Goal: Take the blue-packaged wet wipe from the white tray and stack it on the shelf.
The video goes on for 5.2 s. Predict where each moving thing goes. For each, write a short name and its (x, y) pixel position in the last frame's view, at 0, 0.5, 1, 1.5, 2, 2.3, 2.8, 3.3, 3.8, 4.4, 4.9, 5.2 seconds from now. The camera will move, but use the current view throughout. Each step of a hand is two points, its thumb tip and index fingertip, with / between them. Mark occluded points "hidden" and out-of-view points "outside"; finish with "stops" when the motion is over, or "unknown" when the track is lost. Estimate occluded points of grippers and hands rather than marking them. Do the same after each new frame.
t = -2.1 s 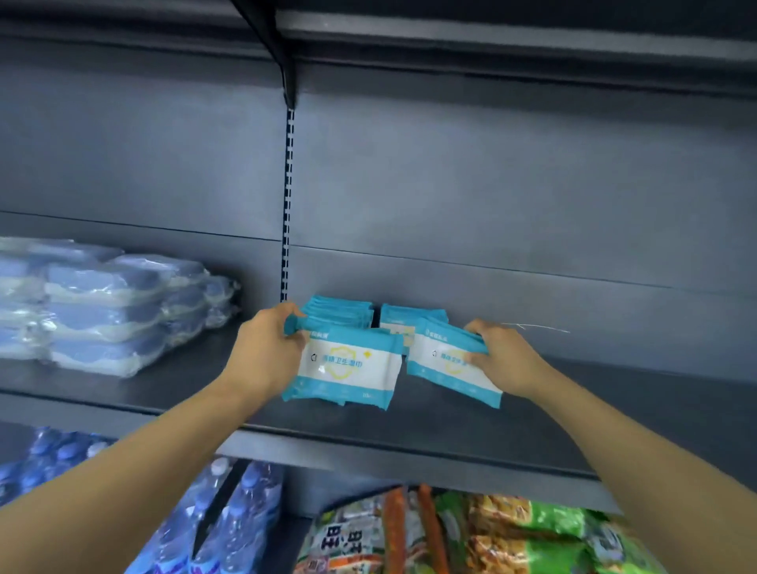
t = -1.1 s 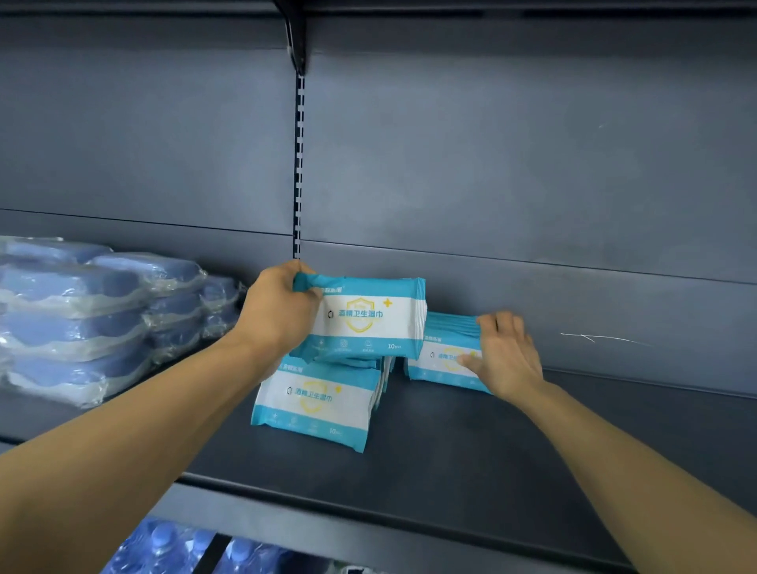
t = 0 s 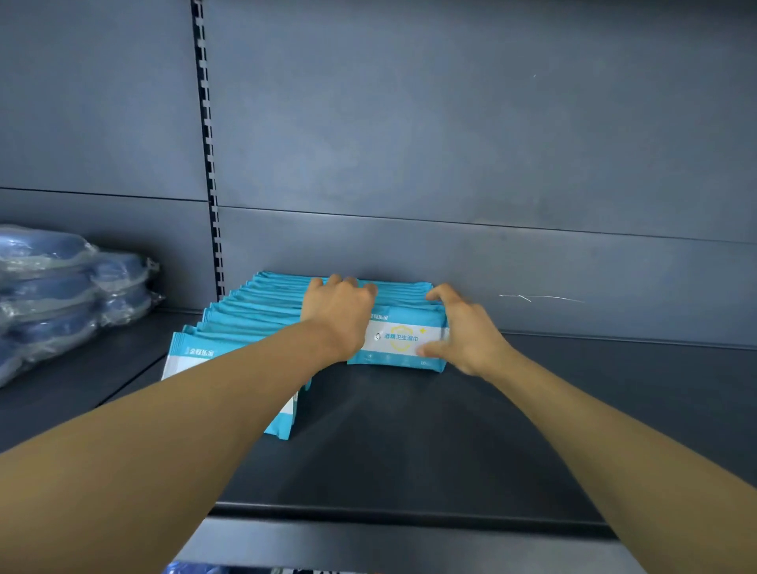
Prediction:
blue wet wipe packs: (396, 338) (393, 336) (390, 337) (380, 343) stops
left hand: (350, 321)/(364, 288) (354, 320)/(358, 289) (327, 315)/(325, 284) outside outside outside outside outside outside outside outside outside
right hand: (418, 350)/(427, 301) (415, 356)/(437, 301) (416, 343)/(431, 301) outside outside outside outside outside outside outside outside outside

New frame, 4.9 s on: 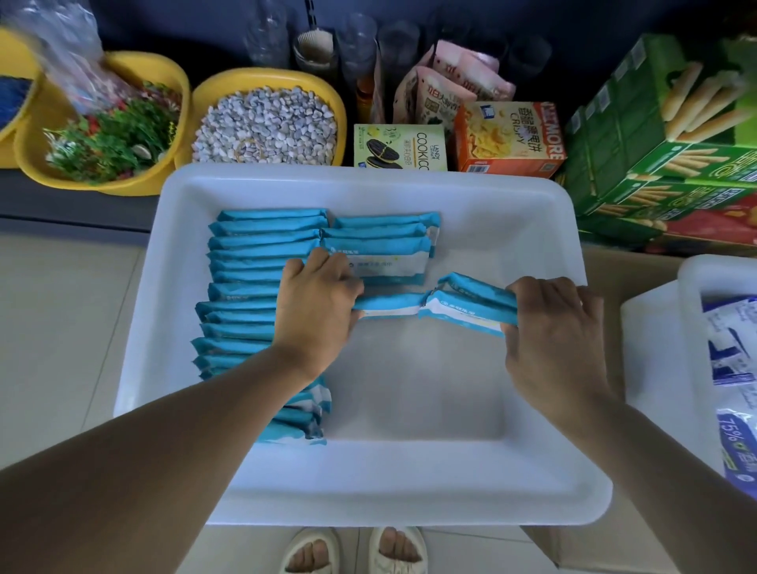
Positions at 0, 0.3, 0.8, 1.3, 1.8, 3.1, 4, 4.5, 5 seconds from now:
blue wet wipe packs: (473, 305) (483, 285) (482, 295) (491, 294) hidden hidden hidden hidden hidden
blue wet wipe packs: (384, 301) (391, 281) (396, 282) (403, 279) (452, 134) hidden hidden hidden hidden
left hand: (349, 334)/(345, 309) (351, 301)/(354, 281) (345, 291)/(353, 274) (377, 266)/(387, 234) (409, 97)/(400, 37) unknown
right hand: (523, 332)/(525, 304) (532, 325)/(535, 289) (521, 334)/(528, 299) (522, 342)/(531, 298) outside unknown

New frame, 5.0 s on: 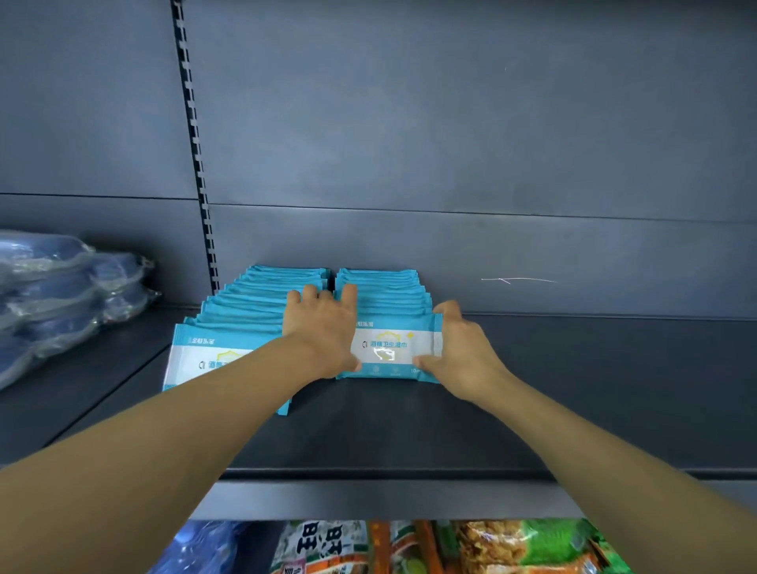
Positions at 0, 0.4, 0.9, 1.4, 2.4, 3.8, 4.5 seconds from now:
blue wet wipe packs: (389, 347) (384, 343) (381, 343) (373, 348) stops
left hand: (358, 358)/(345, 292) (329, 341)/(336, 293) (338, 336)/(338, 285) (319, 332)/(311, 297) outside outside outside
right hand: (416, 358)/(432, 320) (406, 363)/(424, 307) (410, 350)/(426, 293) (401, 355)/(409, 300) outside outside outside

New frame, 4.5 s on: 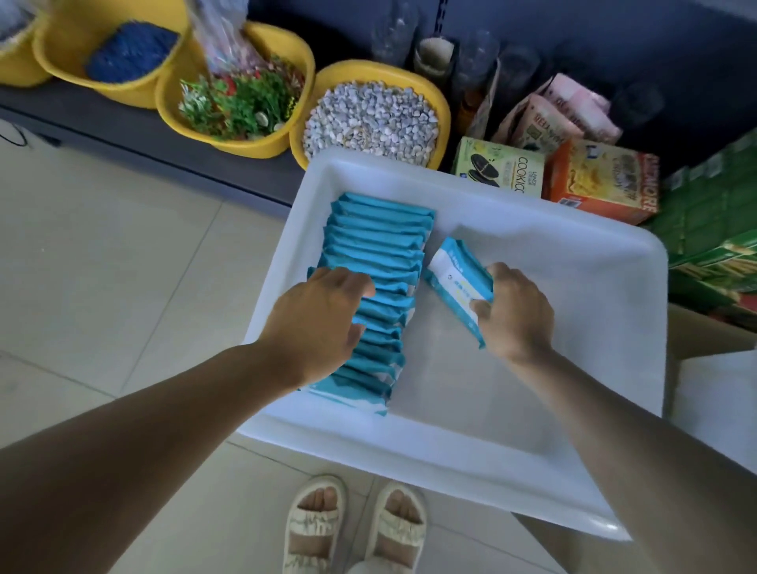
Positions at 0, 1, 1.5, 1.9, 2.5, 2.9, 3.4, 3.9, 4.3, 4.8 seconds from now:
blue wet wipe packs: (461, 288) (279, 296) (267, 312) (269, 312) (271, 318) (278, 306) outside hidden hidden hidden
blue wet wipe packs: (349, 391) (336, 387) (359, 381) (396, 371) (338, 383) (339, 376) (655, 385) hidden hidden hidden
left hand: (366, 313)/(374, 280) (259, 295)/(251, 280) (247, 313)/(243, 296) (246, 315)/(238, 295) (251, 320)/(243, 303) (256, 309)/(249, 292) unknown
right hand: (480, 295)/(493, 276) (367, 404)/(365, 375) (385, 388)/(398, 392) (429, 378)/(440, 386) (348, 391)/(366, 362) (356, 386)/(368, 370) (729, 413)/(721, 311) unknown

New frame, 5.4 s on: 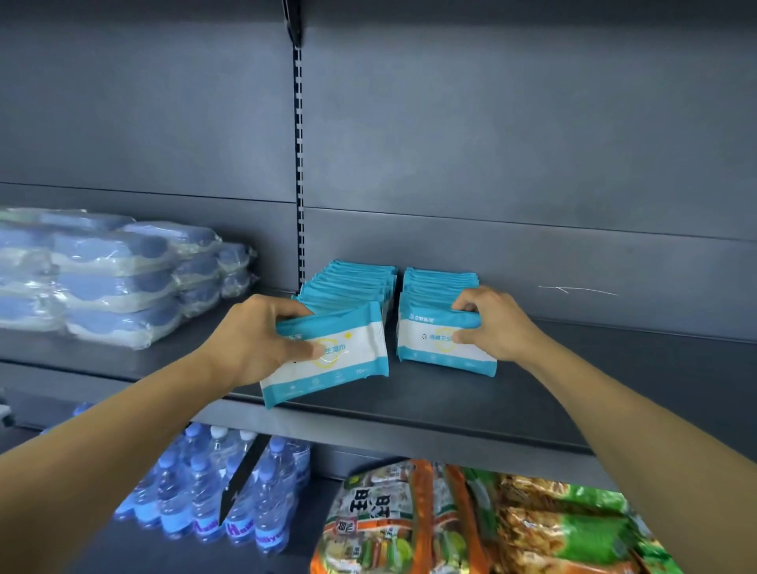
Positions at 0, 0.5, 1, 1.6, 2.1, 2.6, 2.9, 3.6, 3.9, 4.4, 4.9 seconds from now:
blue wet wipe packs: (325, 352) (400, 349) (448, 352) (445, 350) (432, 349) (432, 349) (432, 349) (432, 349) hidden hidden hidden
blue wet wipe packs: (446, 338) (475, 343) hidden hidden hidden hidden hidden hidden hidden hidden hidden
left hand: (325, 355)/(322, 336) (399, 350)/(395, 334) (442, 341)/(440, 298) (417, 366)/(414, 294) (322, 361)/(307, 285) (323, 361)/(302, 299) (317, 362)/(292, 303) outside outside outside outside
right hand: (451, 337)/(453, 309) (498, 307)/(501, 290) (468, 367)/(481, 311) (470, 365)/(485, 300) (438, 359)/(447, 287) (437, 371)/(442, 304) (423, 368)/(442, 297) outside outside outside outside

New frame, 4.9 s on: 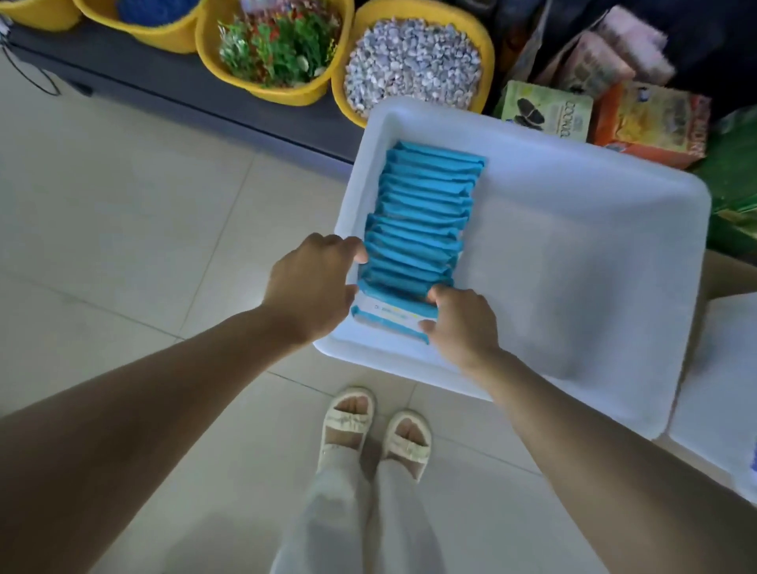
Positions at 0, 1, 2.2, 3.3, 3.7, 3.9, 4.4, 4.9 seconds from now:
blue wet wipe packs: (396, 308) (392, 308) (336, 193) (333, 198) (342, 197) (344, 194) (355, 188) hidden
blue wet wipe packs: hidden (407, 265) (394, 283) (391, 308) (396, 289) (397, 290) (394, 308) (735, 189)
left hand: (351, 278)/(361, 247) (349, 275)/(363, 249) (319, 195)/(300, 167) (319, 203)/(303, 172) (327, 201)/(311, 171) (330, 197)/(315, 168) (343, 189)/(325, 160) unknown
right hand: (423, 313)/(432, 297) (420, 341)/(436, 308) (419, 292)/(421, 266) (419, 306)/(425, 286) (424, 318)/(432, 297) (432, 325)/(439, 293) (415, 308)/(416, 279) (751, 193)/outside

